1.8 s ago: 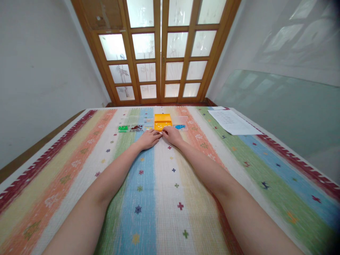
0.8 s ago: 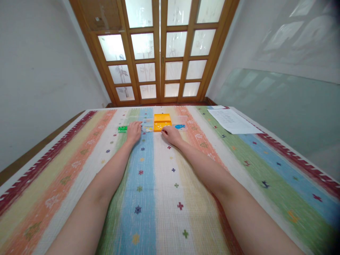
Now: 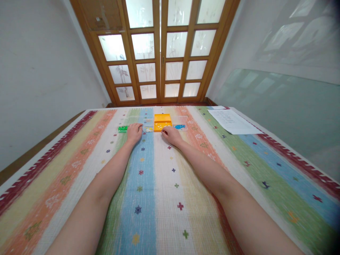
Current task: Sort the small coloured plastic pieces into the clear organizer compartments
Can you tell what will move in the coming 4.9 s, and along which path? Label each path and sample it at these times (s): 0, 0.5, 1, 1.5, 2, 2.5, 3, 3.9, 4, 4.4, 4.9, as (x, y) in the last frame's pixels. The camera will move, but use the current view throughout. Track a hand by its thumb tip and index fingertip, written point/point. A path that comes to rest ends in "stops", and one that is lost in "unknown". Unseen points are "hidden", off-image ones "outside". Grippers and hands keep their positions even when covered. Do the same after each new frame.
left hand: (141, 127)/(143, 126) (143, 128)/(145, 127) (144, 129)/(146, 128) (145, 129)/(147, 128) (151, 132)/(152, 130) (152, 133)/(154, 131) (154, 135)/(157, 131) (154, 135)/(157, 131) (154, 135)/(157, 130) (154, 134)/(156, 129) (150, 128)/(151, 120)
right hand: (163, 132)/(162, 134) (162, 134)/(161, 136) (168, 127)/(167, 127) (178, 122)/(179, 116) (181, 121)/(179, 123) (178, 125)/(177, 126) (177, 124)/(176, 124) (173, 117)/(170, 114) (175, 117)/(170, 115) (172, 122)/(169, 122) (172, 130)/(169, 127)

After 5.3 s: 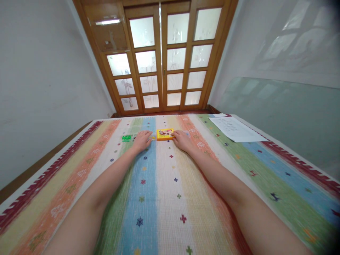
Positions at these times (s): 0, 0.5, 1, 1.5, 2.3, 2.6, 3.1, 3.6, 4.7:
yellow plastic box with picture lid: (165, 134) (165, 134) (165, 134) (165, 134) (165, 134) (165, 134) (165, 134) (166, 134) (190, 131)
clear box of green pieces: (127, 138) (127, 138) (127, 138) (127, 138) (127, 138) (127, 138) (128, 139) (130, 138) (152, 134)
clear box of dark red pieces: (135, 137) (135, 137) (141, 136) (141, 137) (139, 137) (139, 137) (139, 137) (141, 137) (164, 133)
small clear box of pale yellow pieces: (153, 137) (153, 137) (151, 137) (151, 137) (151, 137) (151, 137) (151, 137) (152, 137) (176, 134)
left hand: (150, 140)/(153, 134) (150, 146)/(154, 139) (141, 135)/(142, 127) (141, 144)/(143, 135) (131, 134)/(131, 127) (128, 141)/(128, 135) (130, 145)/(129, 136) (133, 143)/(131, 135) (157, 140)/(154, 131)
right hand: (175, 138)/(171, 136) (175, 138)/(172, 135) (175, 138)/(173, 134) (174, 139)/(172, 135) (174, 139)/(172, 135) (174, 139)/(172, 135) (174, 139)/(172, 135) (175, 138)/(175, 133) (195, 136)/(197, 131)

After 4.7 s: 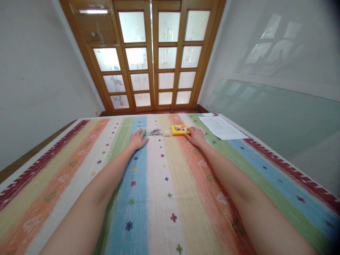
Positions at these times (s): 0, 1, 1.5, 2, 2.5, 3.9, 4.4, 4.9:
clear box of blue pieces: (178, 132) (178, 132) (178, 132) (178, 132) (195, 132) hidden (194, 130) (194, 130)
left hand: (148, 139)/(145, 130) (149, 139)/(149, 131) (149, 139)/(150, 132) (150, 139)/(151, 131) (150, 139)/(150, 132) (148, 137)/(148, 129) (151, 150)/(150, 141) (154, 154)/(153, 144)
right hand: (186, 135)/(188, 129) (186, 134)/(188, 130) (171, 135)/(170, 131) (171, 134)/(170, 130) (196, 131)/(194, 129) (186, 132)/(188, 126) (155, 151)/(155, 143) unknown

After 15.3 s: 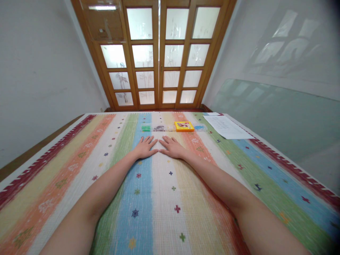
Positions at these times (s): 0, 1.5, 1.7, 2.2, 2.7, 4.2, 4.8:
yellow plastic box with picture lid: (184, 126) (184, 126) (184, 126) (184, 126) (175, 128) stops
clear box of blue pieces: (200, 127) (200, 127) (200, 127) (200, 127) (190, 129) (151, 141) (151, 138)
clear box of green pieces: (146, 128) (146, 128) (146, 128) (146, 128) (137, 128) stops
clear box of dark red pieces: (159, 128) (159, 128) (159, 128) (159, 128) (149, 129) stops
small clear box of pale yellow pieces: (170, 127) (170, 127) (170, 127) (170, 127) (161, 130) stops

